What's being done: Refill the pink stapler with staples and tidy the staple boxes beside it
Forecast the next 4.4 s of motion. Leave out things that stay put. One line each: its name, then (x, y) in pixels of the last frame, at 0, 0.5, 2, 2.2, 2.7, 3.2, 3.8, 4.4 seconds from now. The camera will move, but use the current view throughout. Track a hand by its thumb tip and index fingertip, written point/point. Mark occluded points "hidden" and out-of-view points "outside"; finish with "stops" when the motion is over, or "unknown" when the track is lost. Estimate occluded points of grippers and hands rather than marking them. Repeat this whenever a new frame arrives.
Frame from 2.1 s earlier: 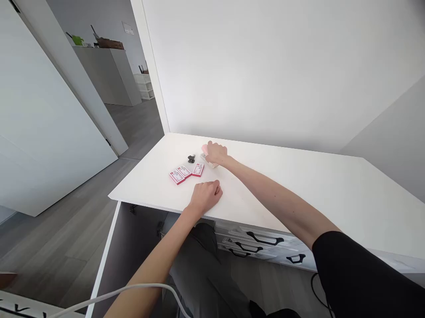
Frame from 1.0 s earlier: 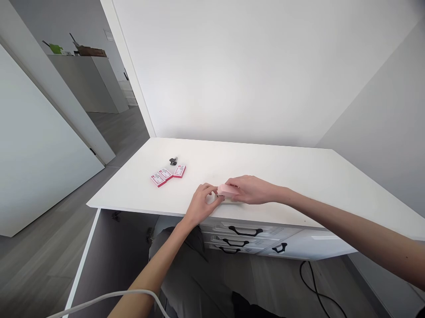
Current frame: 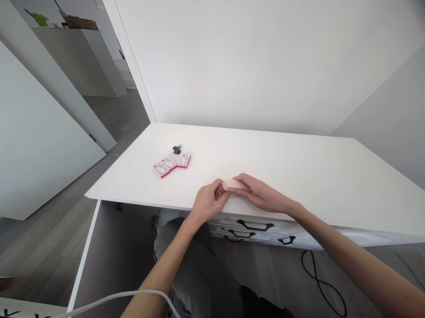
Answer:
pink stapler: (235, 186) (236, 185) (247, 189) (252, 189) (255, 187) (254, 181) stops
red and white staple box: (184, 160) (184, 160) (184, 160) (184, 160) (184, 160) (184, 160) (194, 163) (220, 185)
left hand: (231, 191)/(227, 194) (232, 191)/(224, 195) (240, 197)/(235, 190) (239, 197)/(234, 192) (232, 189)/(228, 186) (195, 166)/(188, 158) (199, 166)/(193, 163) (221, 191)/(219, 180)
right hand: (237, 190)/(234, 188) (237, 190)/(233, 186) (256, 189)/(252, 182) (265, 189)/(261, 184) (270, 190)/(270, 182) (267, 186)/(270, 180) (274, 182)/(280, 174) (251, 197)/(247, 198)

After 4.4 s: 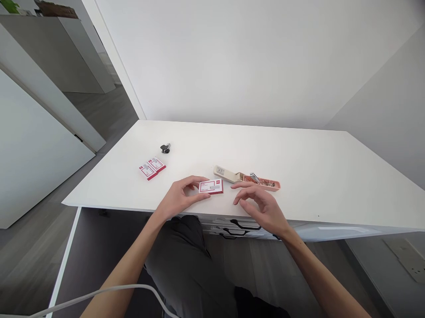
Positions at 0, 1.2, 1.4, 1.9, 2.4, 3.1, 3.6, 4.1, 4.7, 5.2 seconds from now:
red and white staple box: (211, 186) (218, 188) (220, 187) (220, 188) (222, 188) (219, 197) (206, 180) (171, 173) (168, 171) (166, 172)
left hand: (211, 194)/(209, 182) (210, 192)/(210, 181) (205, 190)/(209, 180) (204, 187)/(211, 180) (209, 188)/(210, 188) (214, 205)/(209, 202) (201, 184)/(199, 188) (167, 178)/(159, 172) (167, 180)/(168, 171) (178, 183)/(181, 174)
right hand: (242, 200)/(238, 202) (227, 192)/(232, 185) (231, 191)/(234, 185) (232, 194)/(234, 189) (233, 191)/(236, 184) (230, 199)/(229, 194) (230, 199)/(231, 181) (227, 200)/(226, 193) (220, 203)/(218, 198) (209, 198)/(207, 198)

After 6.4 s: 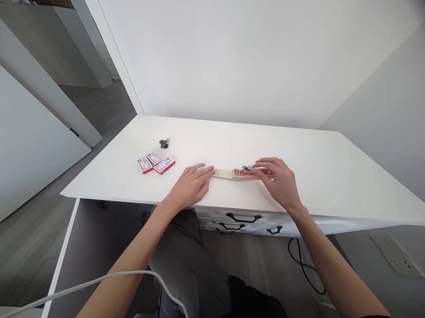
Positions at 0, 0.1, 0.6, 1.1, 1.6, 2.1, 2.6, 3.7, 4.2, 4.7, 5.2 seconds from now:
pink stapler: (243, 174) (243, 174) (242, 175) (244, 174) (244, 174) (237, 173) (231, 171) (227, 175) (250, 170) stops
red and white staple box: (164, 165) (164, 165) (164, 165) (164, 165) (164, 165) (164, 165) (164, 165) (164, 165) (173, 166) (224, 173) (236, 176)
left hand: (206, 182)/(217, 172) (206, 182)/(216, 172) (206, 183)/(216, 172) (206, 183)/(217, 173) (207, 183)/(217, 173) (206, 183)/(216, 173) (206, 184)/(217, 174) (188, 177)/(192, 166) (179, 180)/(177, 165) (226, 190)/(229, 172) (217, 184)/(222, 167)
right hand: (255, 169)/(252, 169) (253, 170)/(251, 169) (251, 170)/(248, 171) (260, 176)/(263, 164) (260, 172)/(262, 166) (238, 166)/(240, 160) (227, 168)/(230, 164) (227, 180)/(229, 170) (247, 183)/(256, 174) (242, 188)/(250, 176) (243, 186)/(249, 176)

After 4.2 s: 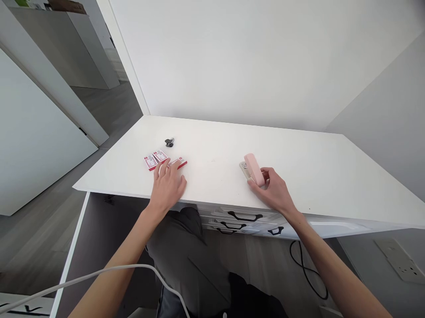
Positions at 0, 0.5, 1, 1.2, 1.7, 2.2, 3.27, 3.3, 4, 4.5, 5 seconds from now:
red and white staple box: (179, 163) (227, 171) (239, 174) (239, 174) (239, 174) (239, 174) hidden hidden hidden hidden hidden
red and white staple box: (160, 156) (160, 156) (160, 156) (161, 156) (162, 156) (163, 157) (241, 170) (241, 170) (242, 167) stops
red and white staple box: (151, 162) (151, 162) (151, 162) (151, 162) (155, 159) (155, 160) (231, 170) (232, 171) hidden hidden hidden
left hand: (183, 176)/(182, 162) (229, 187)/(232, 170) (220, 181)/(225, 165) (186, 166)/(183, 153) (170, 161)/(157, 147) (168, 161)/(155, 147) (243, 180)/(242, 158) (243, 180)/(242, 159) (256, 182)/(251, 148) (245, 179)/(238, 151) (243, 177)/(238, 151)
right hand: (249, 181)/(258, 173) (244, 186)/(252, 175) (245, 184)/(252, 175) (247, 183)/(253, 172) (260, 172)/(257, 171) stops

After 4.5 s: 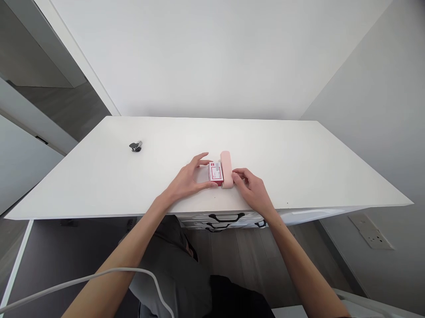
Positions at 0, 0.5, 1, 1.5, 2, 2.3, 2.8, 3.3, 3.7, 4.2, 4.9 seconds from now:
pink stapler: (226, 169) (226, 168) (226, 170) (225, 170) (226, 170) (225, 169) (226, 168) (224, 168) (224, 168) (227, 171) (249, 167)
red and white staple box: (216, 171) (216, 170) (215, 172) (215, 172) (215, 172) (215, 172) (215, 173) (215, 173) (215, 173) (219, 173) (240, 168)
black binder clips: (135, 146) (135, 146) (137, 150) (152, 150) (207, 159) (214, 158) (214, 161) (214, 161) (214, 161) (214, 162) (232, 158)
left hand: (218, 185)/(210, 154) (216, 184)/(209, 154) (157, 159)/(151, 148) (156, 159)/(154, 145) (203, 168)/(208, 144) (213, 156)/(216, 147) (207, 152)/(213, 143) (155, 166)/(149, 152) (150, 167)/(146, 154) unknown
right hand: (234, 174)/(231, 175) (234, 174)/(231, 176) (233, 174)/(231, 177) (233, 174)/(230, 177) (233, 174)/(230, 176) (231, 175)/(229, 175) (227, 178)/(230, 175) (211, 190)/(209, 182) (167, 181)/(182, 162) (179, 170)/(196, 156) (202, 164)/(215, 153)

